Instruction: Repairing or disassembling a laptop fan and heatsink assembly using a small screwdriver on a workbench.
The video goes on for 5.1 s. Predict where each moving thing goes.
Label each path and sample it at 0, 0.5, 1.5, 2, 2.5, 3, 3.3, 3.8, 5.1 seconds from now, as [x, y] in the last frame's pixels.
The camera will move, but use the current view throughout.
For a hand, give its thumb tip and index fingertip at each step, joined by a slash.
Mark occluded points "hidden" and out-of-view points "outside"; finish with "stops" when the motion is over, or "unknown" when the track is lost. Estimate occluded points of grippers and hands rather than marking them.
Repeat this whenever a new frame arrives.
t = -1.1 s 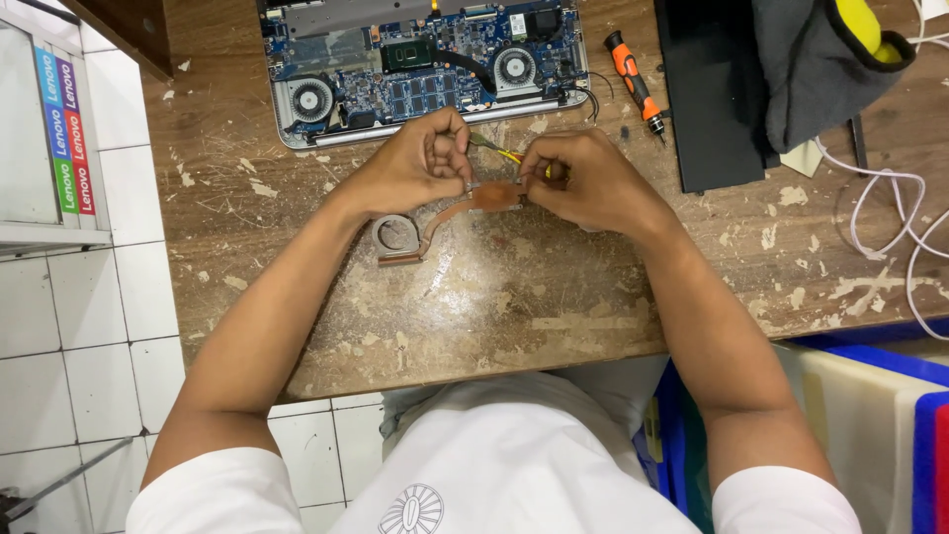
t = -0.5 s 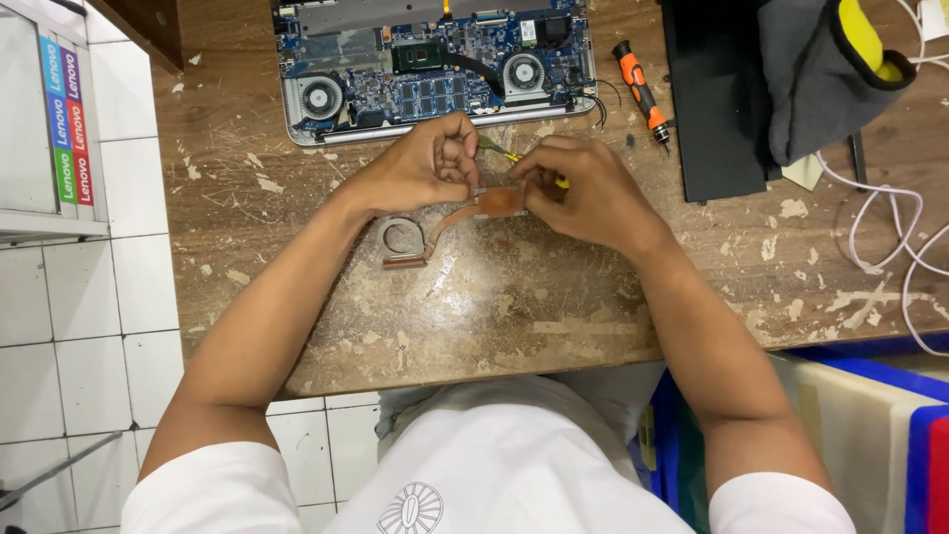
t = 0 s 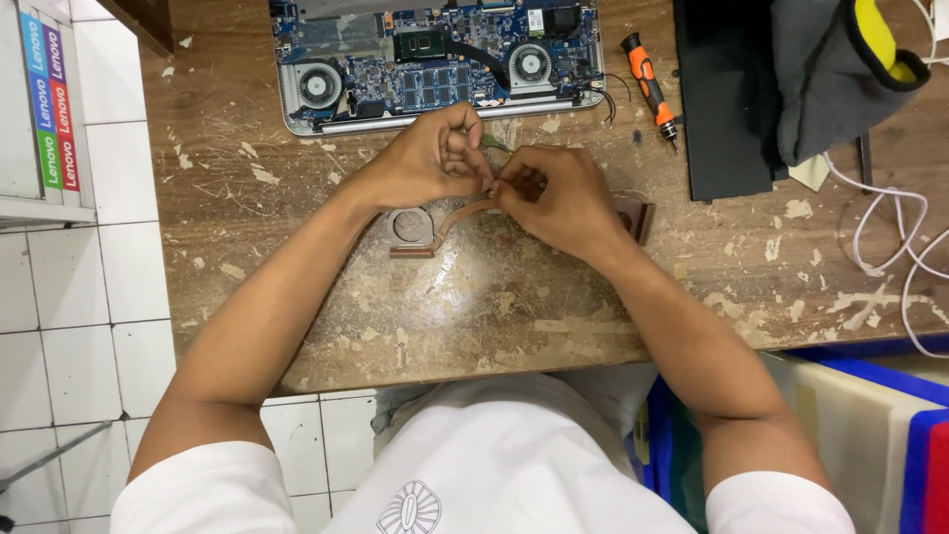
left hand: [479, 192]/[479, 155] [477, 190]/[471, 154] [469, 185]/[484, 164] [489, 188]/[499, 177] [503, 200]/[496, 198] [507, 200]/[497, 204] [506, 200]/[497, 206] [505, 196]/[502, 200] [572, 314]/[532, 304]
right hand: [502, 196]/[499, 191] [494, 194]/[499, 199] [544, 194]/[529, 188] [529, 200]/[513, 193] [516, 203]/[506, 200] [514, 202]/[503, 199] [514, 202]/[501, 199] [517, 199]/[504, 194] [545, 211]/[534, 190]

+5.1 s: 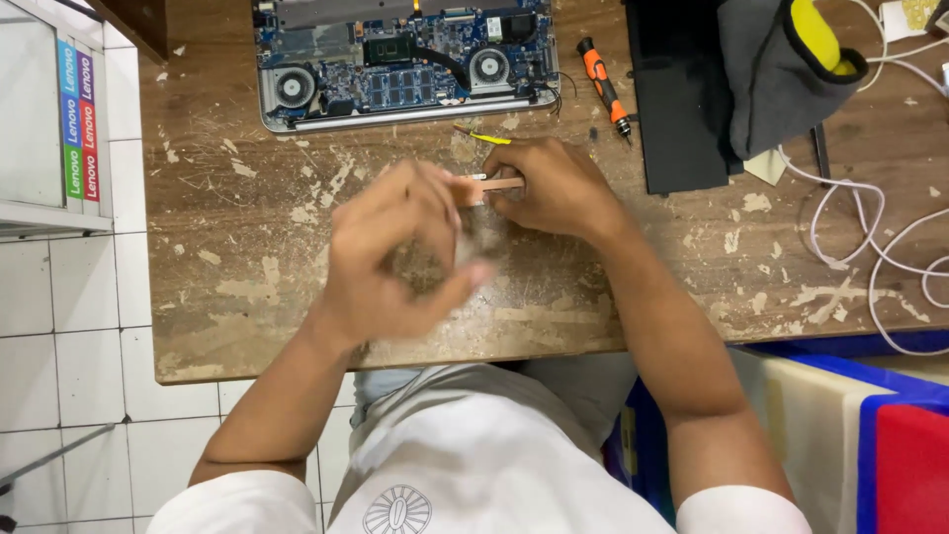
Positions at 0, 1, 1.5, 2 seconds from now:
copper laptop heatsink with heat pipe: [466, 190] [452, 202] [449, 202] [451, 188]
left hand: [476, 274]/[448, 270] outside/[409, 496] outside [438, 217]/[420, 181]
right hand: [501, 205]/[491, 186] [487, 214]/[484, 192] [485, 208]/[481, 193] [485, 195]/[482, 176]

